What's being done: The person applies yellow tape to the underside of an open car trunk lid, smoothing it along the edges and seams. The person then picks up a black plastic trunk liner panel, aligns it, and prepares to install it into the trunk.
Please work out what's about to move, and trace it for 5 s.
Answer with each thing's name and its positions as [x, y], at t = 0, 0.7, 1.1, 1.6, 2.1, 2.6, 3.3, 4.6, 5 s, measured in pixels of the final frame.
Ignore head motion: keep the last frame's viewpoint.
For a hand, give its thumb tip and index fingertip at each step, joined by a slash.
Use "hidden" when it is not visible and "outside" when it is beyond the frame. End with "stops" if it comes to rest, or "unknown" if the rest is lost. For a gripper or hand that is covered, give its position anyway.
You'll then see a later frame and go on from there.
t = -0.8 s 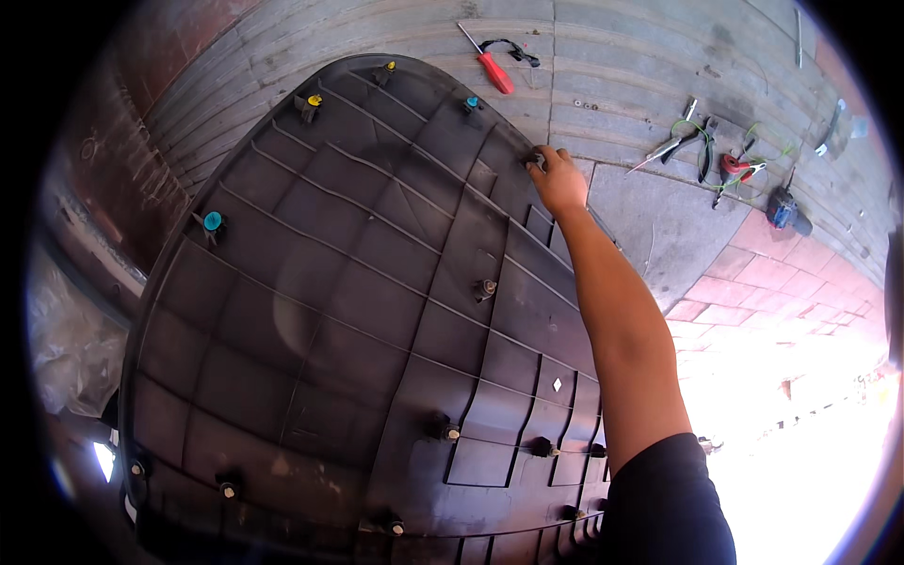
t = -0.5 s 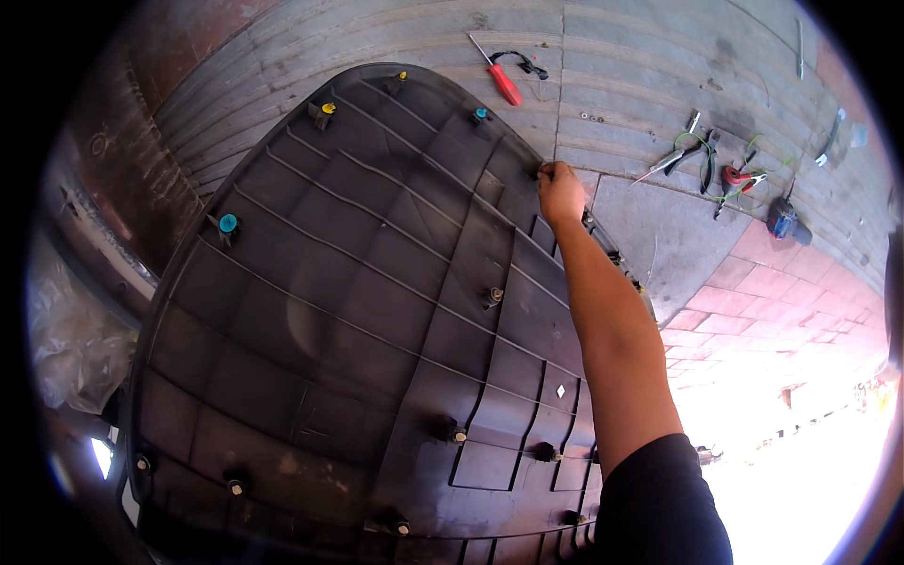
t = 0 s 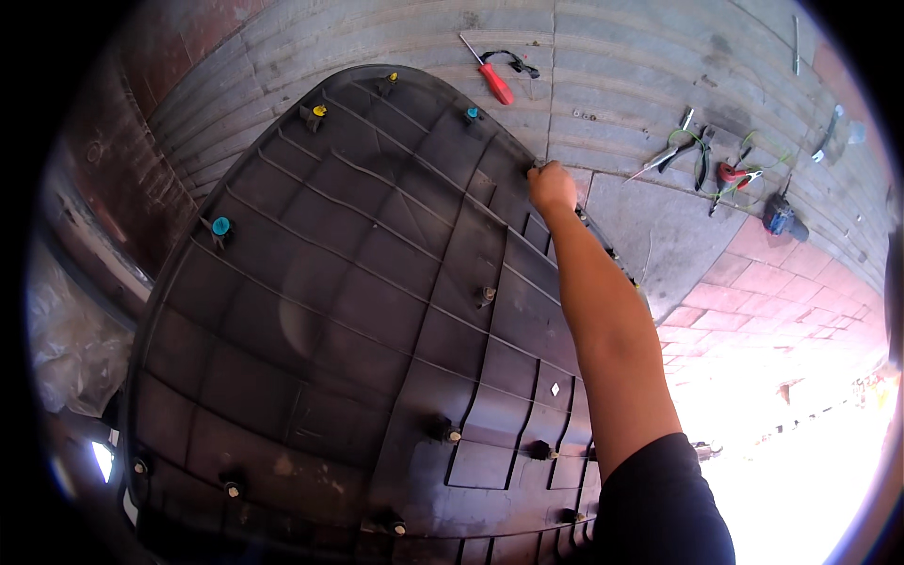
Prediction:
black plastic trunk liner panel: [418, 329] [420, 324] [423, 324] [421, 343] [548, 477] [561, 482] [546, 416] [487, 363] [495, 347]
left hand: outside outside outside outside outside outside [447, 420]/[444, 400] [346, 27]/[286, 49] [349, 41]/[336, 25]
right hand: [533, 167]/[548, 172] [534, 175]/[540, 174] [539, 169]/[541, 167] [561, 214]/[558, 218] [576, 553]/[578, 537] outside/[565, 563] [616, 540]/[616, 516] [575, 511]/[547, 504] [567, 488]/[558, 479]

